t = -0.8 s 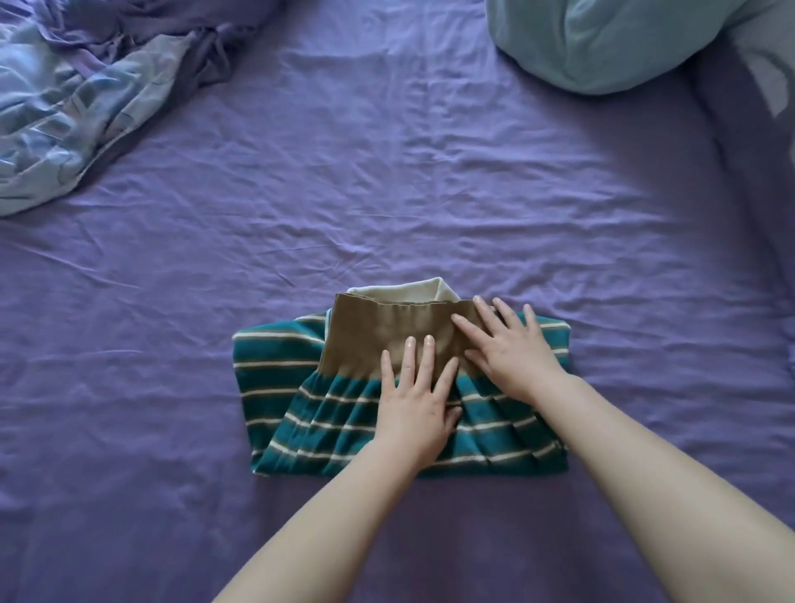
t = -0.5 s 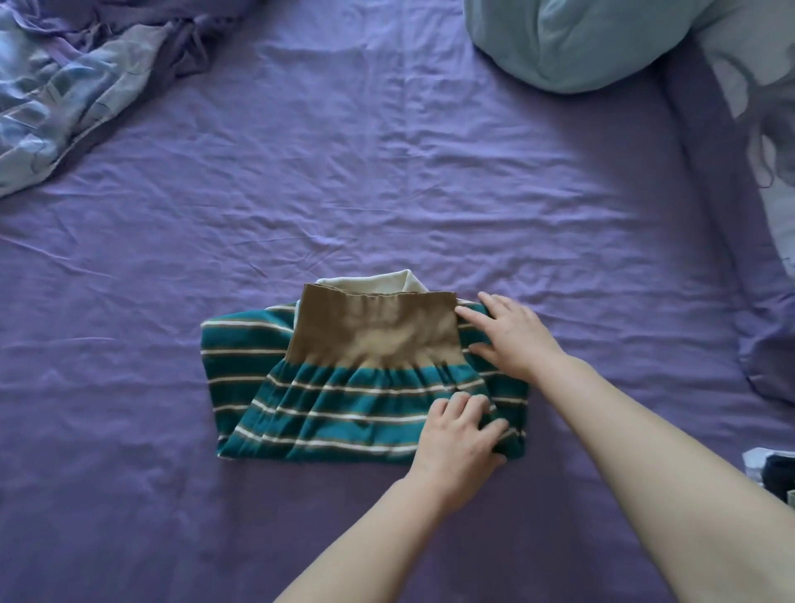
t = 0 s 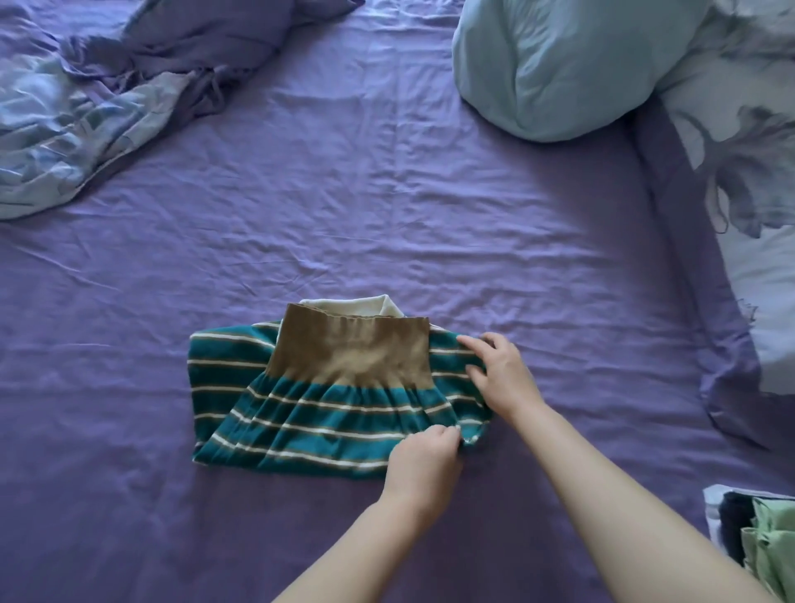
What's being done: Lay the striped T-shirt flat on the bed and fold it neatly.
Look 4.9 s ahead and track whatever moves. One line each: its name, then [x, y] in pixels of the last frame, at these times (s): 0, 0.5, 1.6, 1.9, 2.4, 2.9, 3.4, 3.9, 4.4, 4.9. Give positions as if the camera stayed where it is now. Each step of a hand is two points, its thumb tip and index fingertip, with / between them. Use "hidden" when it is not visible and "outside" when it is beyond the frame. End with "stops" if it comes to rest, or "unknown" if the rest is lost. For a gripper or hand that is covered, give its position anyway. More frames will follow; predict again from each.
green striped T-shirt: [339, 393] [288, 399] [266, 393] [265, 372] [398, 352] [781, 554] outside outside outside outside
left hand: [448, 476]/[450, 466] [277, 448]/[277, 426] [218, 429]/[214, 432] [222, 385]/[220, 383] [324, 320]/[316, 331] [655, 426]/[644, 447] outside outside outside outside
right hand: [470, 366]/[458, 338] [329, 329]/[325, 320] [245, 342]/[257, 328] [284, 318]/[303, 310] [452, 302]/[467, 303] outside outside outside outside outside

